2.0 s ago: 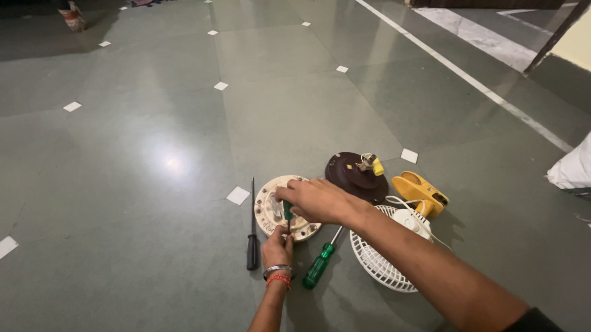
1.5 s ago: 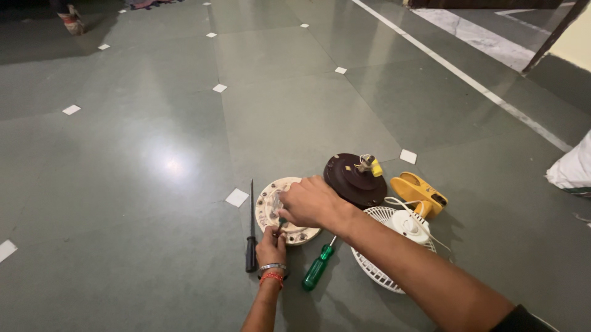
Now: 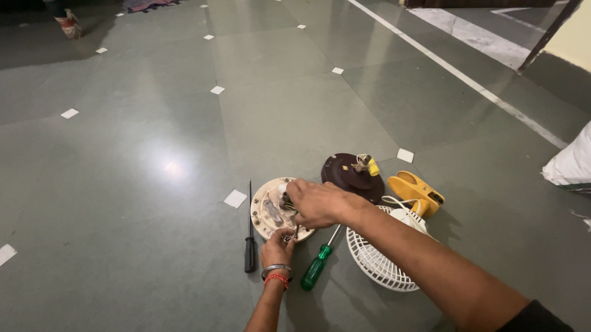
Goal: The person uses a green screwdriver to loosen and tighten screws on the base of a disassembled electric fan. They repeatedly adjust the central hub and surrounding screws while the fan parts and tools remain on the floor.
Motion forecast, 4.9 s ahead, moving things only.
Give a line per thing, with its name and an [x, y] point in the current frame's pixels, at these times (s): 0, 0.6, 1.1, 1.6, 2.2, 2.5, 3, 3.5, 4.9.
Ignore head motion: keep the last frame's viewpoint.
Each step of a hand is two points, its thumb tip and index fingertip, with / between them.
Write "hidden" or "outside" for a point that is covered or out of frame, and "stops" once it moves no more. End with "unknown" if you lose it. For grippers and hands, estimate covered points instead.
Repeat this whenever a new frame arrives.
right hand: [299, 217]/[298, 193] [290, 205]/[287, 195] [300, 217]/[298, 202] [291, 228]/[302, 194] [284, 208]/[295, 198] [298, 222]/[288, 195] [290, 211]/[296, 205] [302, 226]/[292, 206] [307, 224]/[289, 205]

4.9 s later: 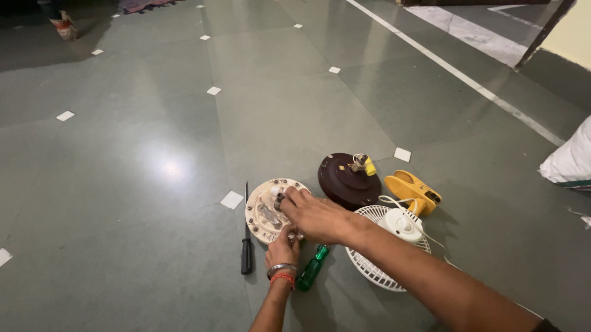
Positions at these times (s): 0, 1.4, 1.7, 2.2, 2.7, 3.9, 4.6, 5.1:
right hand: [303, 225]/[285, 206] [295, 207]/[286, 192] [301, 225]/[291, 219] [295, 227]/[290, 197] [290, 214]/[301, 204] [296, 214]/[297, 210] [300, 214]/[305, 212] [299, 217]/[290, 208]

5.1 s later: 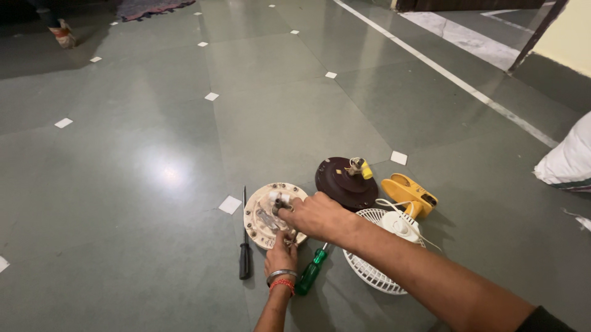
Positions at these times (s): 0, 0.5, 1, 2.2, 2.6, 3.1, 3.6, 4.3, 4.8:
small green-handled screwdriver: hidden hidden [297, 233] hidden hidden [292, 233] [294, 232] [296, 231] [305, 225]
left hand: [294, 245]/[288, 236] [294, 246]/[288, 238] [295, 246]/[287, 239] [295, 246]/[285, 239] [294, 249]/[282, 236] [278, 242]/[265, 247] [276, 239]/[278, 249] [271, 238]/[274, 250] [258, 249]/[275, 247]
right hand: [298, 220]/[289, 212] [293, 217]/[286, 203] [289, 227]/[300, 210] [292, 221]/[287, 216] [296, 226]/[302, 222] [303, 221]/[304, 217] [299, 234]/[307, 234] [313, 222]/[310, 218] [315, 235]/[318, 225]

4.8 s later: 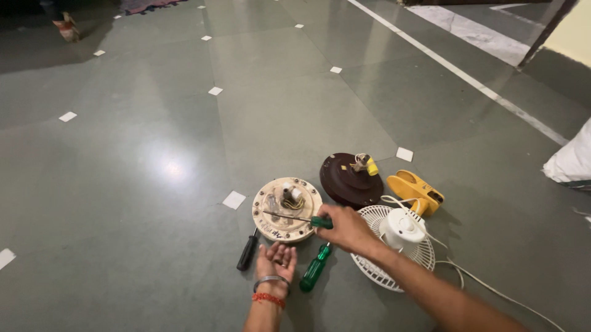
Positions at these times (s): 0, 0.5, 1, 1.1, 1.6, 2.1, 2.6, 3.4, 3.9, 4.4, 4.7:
small green-handled screwdriver: [307, 220] [298, 240] [309, 211] [302, 217] [294, 223] [292, 227] [290, 231] [290, 228] [293, 230] [310, 224] [321, 216]
left hand: [260, 244]/[277, 242] [273, 237]/[290, 227] [291, 239]/[286, 223] [290, 239]/[285, 222] [295, 243]/[287, 224] [295, 243]/[285, 222] [294, 243]/[288, 222] [295, 241]/[287, 221] [296, 243]/[289, 223] [298, 241]/[289, 224] [298, 246]/[289, 221]
right hand: [318, 231]/[321, 221] [300, 255]/[304, 240] [312, 223]/[316, 216] [312, 229]/[313, 220] [303, 232]/[301, 221] [303, 232]/[299, 225] [307, 234]/[297, 227] [297, 236]/[302, 226] [304, 235]/[301, 226] [316, 241]/[322, 222] [337, 210]/[327, 208]

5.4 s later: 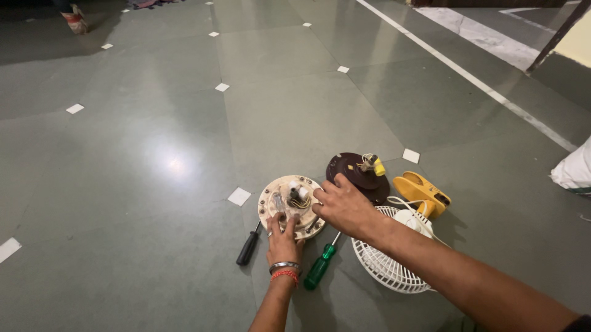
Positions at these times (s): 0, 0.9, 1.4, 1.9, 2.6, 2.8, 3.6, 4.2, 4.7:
right hand: [325, 212]/[323, 209] [321, 213]/[325, 213] [318, 207]/[319, 205] [306, 212]/[311, 209] [307, 207]/[307, 202] [309, 210]/[308, 208] [317, 209]/[322, 208] [316, 205]/[317, 202] [319, 210]/[307, 202]

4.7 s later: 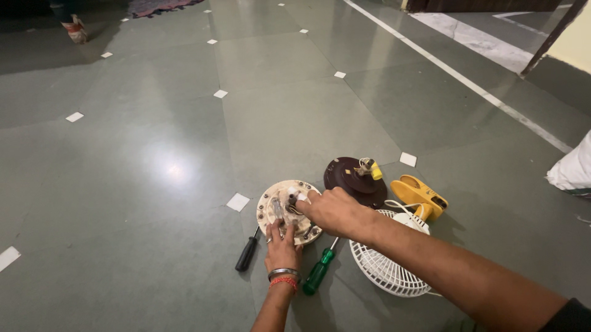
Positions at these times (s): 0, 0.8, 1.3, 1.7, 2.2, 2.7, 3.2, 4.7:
small green-handled screwdriver: [309, 230] [308, 230] [307, 232] [307, 230] [307, 228] [307, 214] [307, 214] [319, 197]
left hand: [300, 248]/[295, 226] [302, 247]/[297, 227] [301, 248]/[296, 226] [301, 248]/[296, 226] [302, 249]/[296, 223] [313, 222]/[302, 212] [309, 220]/[304, 210] [322, 210]/[315, 205]
right hand: [317, 213]/[305, 206] [315, 222]/[304, 205] [299, 216]/[303, 205] [303, 224]/[300, 197] [301, 213]/[301, 197] [296, 202]/[309, 194] [313, 210]/[295, 198] [312, 201]/[326, 191]

